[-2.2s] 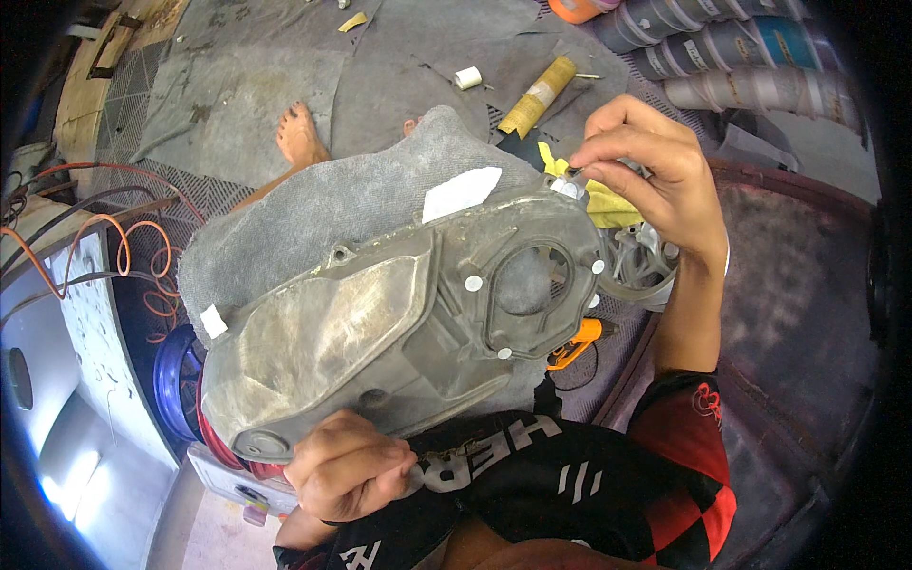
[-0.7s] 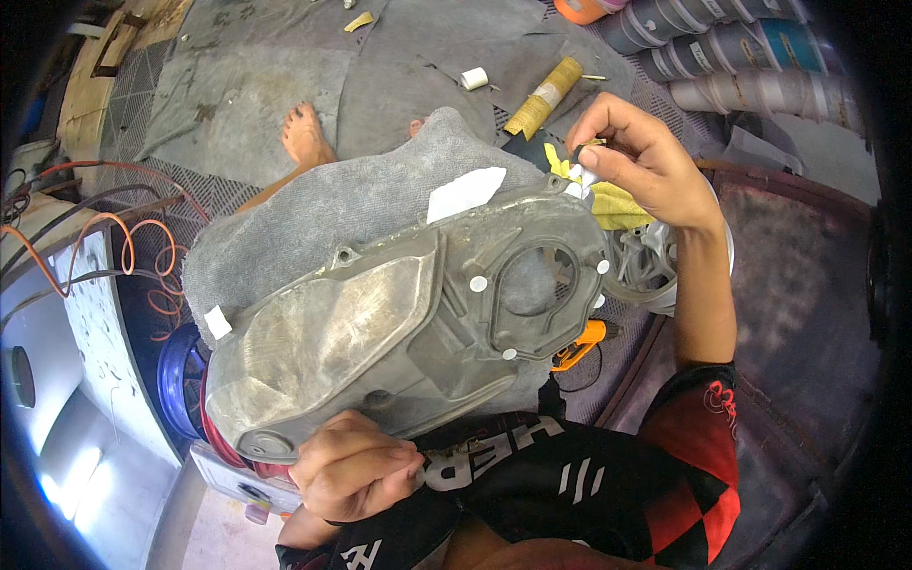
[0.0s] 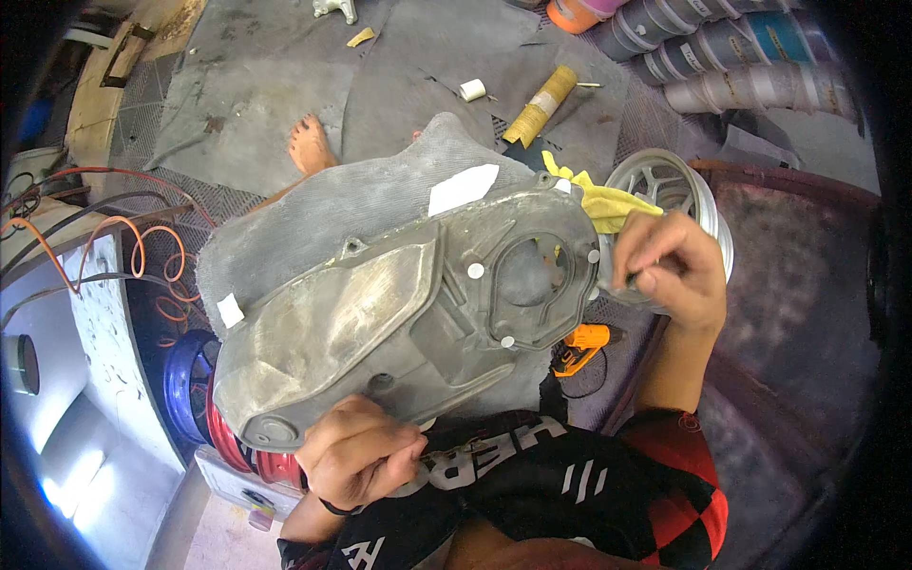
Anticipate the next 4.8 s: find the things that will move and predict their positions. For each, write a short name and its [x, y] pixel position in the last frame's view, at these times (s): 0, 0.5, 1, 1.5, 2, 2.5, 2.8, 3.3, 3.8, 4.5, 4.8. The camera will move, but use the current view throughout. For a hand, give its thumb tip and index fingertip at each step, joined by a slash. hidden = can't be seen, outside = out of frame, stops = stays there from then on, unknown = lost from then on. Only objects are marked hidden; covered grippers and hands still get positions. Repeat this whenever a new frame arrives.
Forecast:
small folded dark sandpaper piece: [633, 281] [500, 462] [372, 391] [263, 305] [266, 292] [259, 297] [273, 302] [268, 271] [266, 287] [263, 309] [254, 282]
left hand: [430, 437]/[403, 432] [474, 464]/[450, 452] [457, 481]/[432, 476] [476, 476]/[458, 457] [478, 469]/[461, 451] [484, 464]/[464, 451] [480, 469]/[465, 454] [477, 472]/[465, 459] [478, 469]/[463, 455] [480, 466]/[476, 452] [478, 470]/[463, 454]
right hand: [636, 290]/[636, 271] [507, 460]/[501, 454] [515, 411]/[514, 403] [281, 300]/[257, 297] [283, 289]/[262, 282] [277, 292]/[254, 293] [287, 299]/[267, 298] [285, 260]/[260, 266] [273, 295]/[248, 306] [277, 297]/[257, 296] [274, 293]/[255, 285]

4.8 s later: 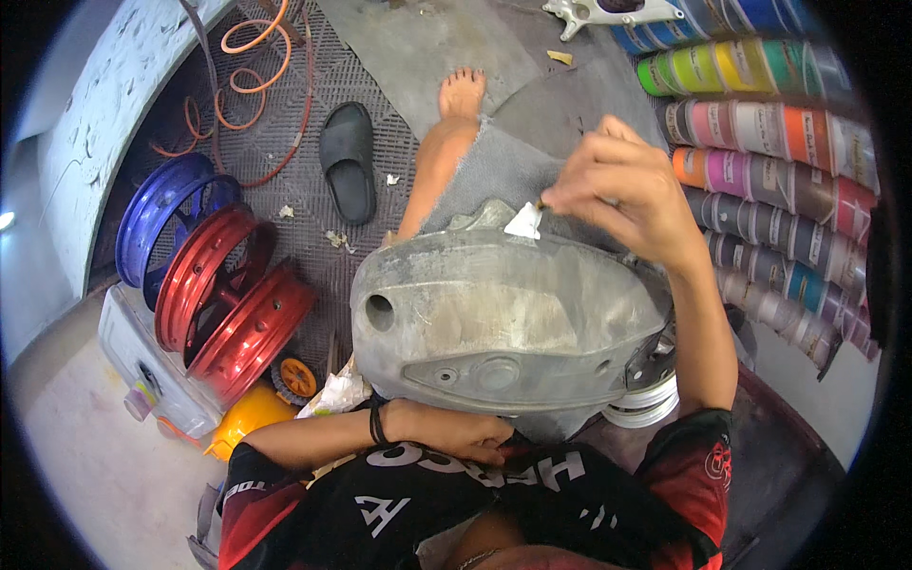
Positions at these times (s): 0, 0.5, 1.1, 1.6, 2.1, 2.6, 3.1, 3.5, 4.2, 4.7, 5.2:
small folded dark sandpaper piece: [542, 205] [533, 236] [547, 208] [527, 235] [524, 223] [526, 218] [529, 214] [532, 210] [534, 198] [527, 211] [523, 214]
right hand: [553, 231]/[550, 212] [552, 234]/[554, 220] [561, 221]/[565, 207] [548, 241]/[544, 221] [545, 228]/[539, 206] [527, 234]/[527, 214] [528, 233]/[529, 217] [542, 221]/[558, 215] [544, 210]/[552, 199] [544, 207]/[558, 205] [525, 206]/[538, 200]

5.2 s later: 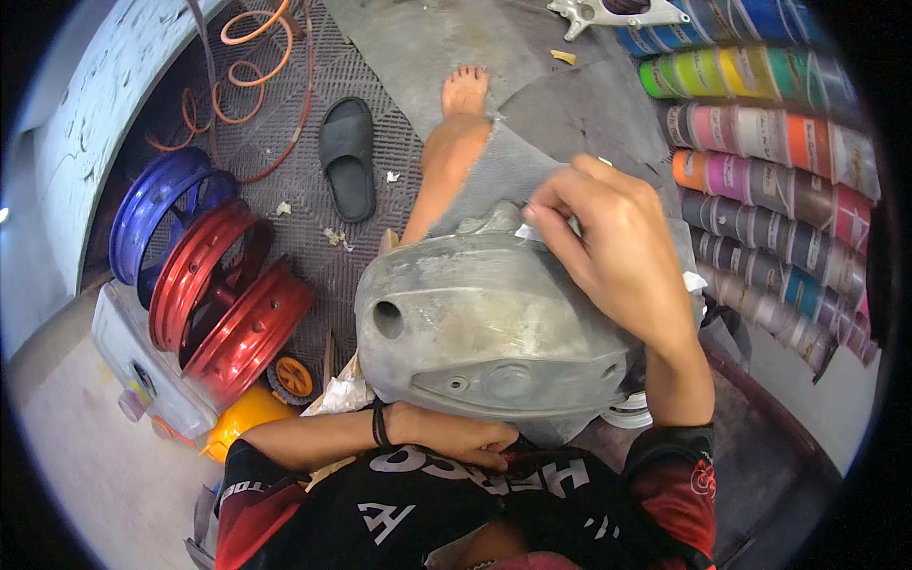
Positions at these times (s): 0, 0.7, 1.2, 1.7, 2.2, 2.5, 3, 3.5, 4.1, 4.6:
small folded dark sandpaper piece: [539, 222] [535, 227] [546, 207] [548, 235] [529, 248] [552, 224] hidden hidden [625, 208] [723, 305]
left hand: [502, 471]/[484, 453] [502, 471]/[483, 454] [500, 471]/[479, 452] [502, 466]/[480, 447] [503, 466]/[480, 448] [501, 469]/[478, 450] [498, 467]/[482, 449] [499, 467]/[479, 450] [497, 513]/[493, 488] [491, 225]/[478, 205]
right hand: [540, 213]/[552, 208] [553, 226]/[542, 208] [561, 218]/[557, 205] [564, 248]/[569, 233] [550, 259]/[553, 239] [567, 244]/[573, 229] [573, 238]/[560, 221] [547, 247]/[527, 240] [635, 223]/[639, 197] [719, 315]/[730, 287]

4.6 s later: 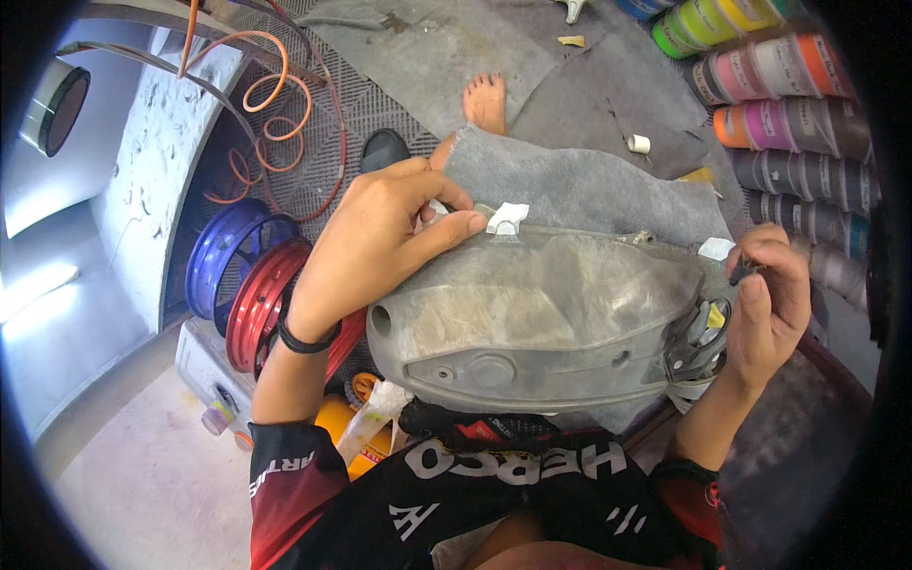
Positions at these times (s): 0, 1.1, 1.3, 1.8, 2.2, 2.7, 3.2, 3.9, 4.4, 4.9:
small folded dark sandpaper piece: [742, 271] [761, 337] [763, 341] [700, 351] [653, 381] [646, 438] [642, 412] [588, 407] [620, 338] [517, 223]
white masking tape piece: [507, 215] [569, 248] [568, 193] hidden hidden hidden hidden hidden hidden hidden
left hand: [474, 227]/[463, 211] [560, 247]/[556, 221] [567, 208]/[528, 201] [503, 359]/[442, 364] [581, 423]/[527, 418] [626, 443]/[591, 442] [624, 421]/[577, 445] [573, 410]/[511, 391] [564, 406]/[532, 403] [546, 430]/[499, 437]
right hand: [739, 283]/[749, 247] [762, 348]/[768, 321] [764, 352]/[773, 324] [704, 364]/[722, 339] [652, 384]/[681, 375] [641, 436]/[664, 435] [633, 405]/[664, 410] [592, 402]/[598, 400] [613, 354]/[619, 324] [532, 230]/[519, 213]

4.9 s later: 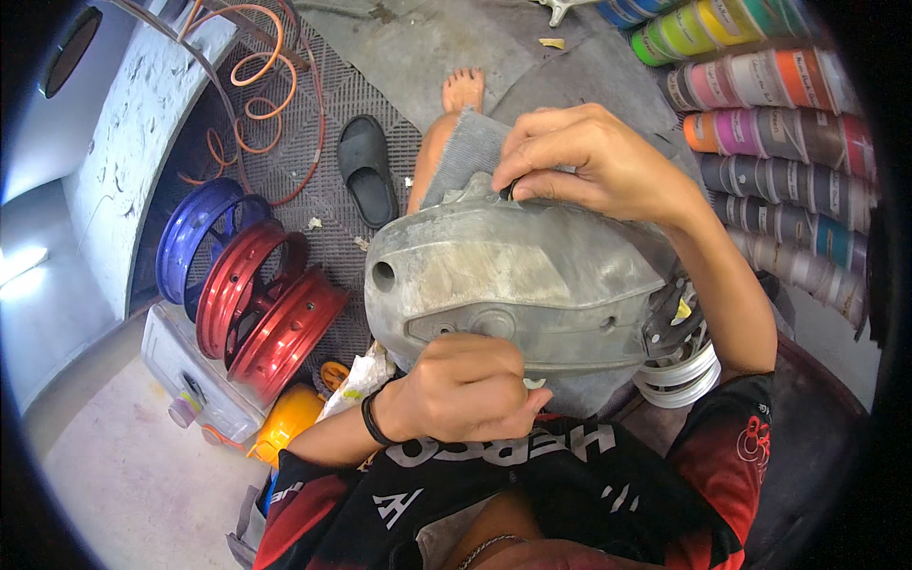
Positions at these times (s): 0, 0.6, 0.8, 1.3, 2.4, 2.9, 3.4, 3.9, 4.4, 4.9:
small folded dark sandpaper piece: [507, 191] [517, 133] [506, 167] [512, 170] [510, 173] [507, 192] [519, 185] [713, 200] [694, 246] hidden
left hand: [538, 393]/[493, 400] [533, 400]/[488, 407] [534, 399]/[487, 407] [536, 401]/[489, 409] [531, 405]/[489, 410] [527, 408]/[485, 411] [525, 402]/[485, 405] [517, 379]/[472, 376] [473, 344]/[420, 318] [464, 360]/[446, 330]
right hand: [522, 198]/[510, 182] [517, 151]/[513, 140] [516, 171]/[515, 160] [519, 180]/[512, 170] [521, 180]/[512, 170] [513, 194]/[503, 186] [528, 192]/[526, 177] [712, 217]/[712, 191] [700, 252]/[704, 243] [690, 251]/[692, 243]

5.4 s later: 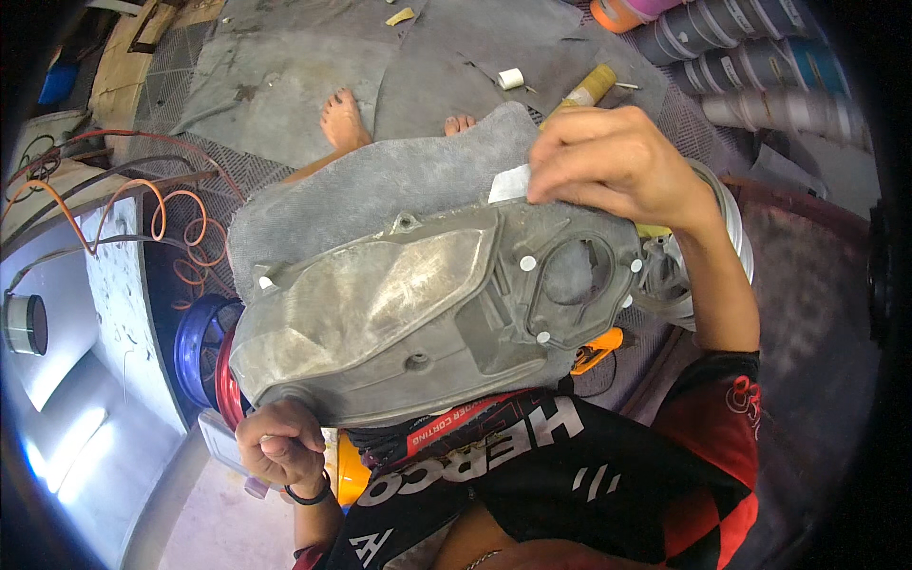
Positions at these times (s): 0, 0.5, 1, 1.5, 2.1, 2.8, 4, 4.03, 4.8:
small folded dark sandpaper piece: hidden hidden hidden hidden hidden hidden [545, 148] [556, 148] [575, 143]
left hand: [267, 453]/[287, 420] [255, 457]/[290, 424] [256, 460]/[293, 428] [256, 459]/[291, 428] [261, 460]/[295, 428] [262, 459]/[299, 428] [292, 475]/[323, 443] [291, 475]/[322, 444] [300, 477]/[322, 441]
right hand: [549, 200]/[540, 191] [558, 184]/[550, 175] [557, 187]/[545, 174] [559, 182]/[556, 167] [549, 174]/[542, 165] [528, 185]/[521, 174] [544, 157]/[549, 144] [548, 162]/[552, 148] [562, 153]/[575, 152]

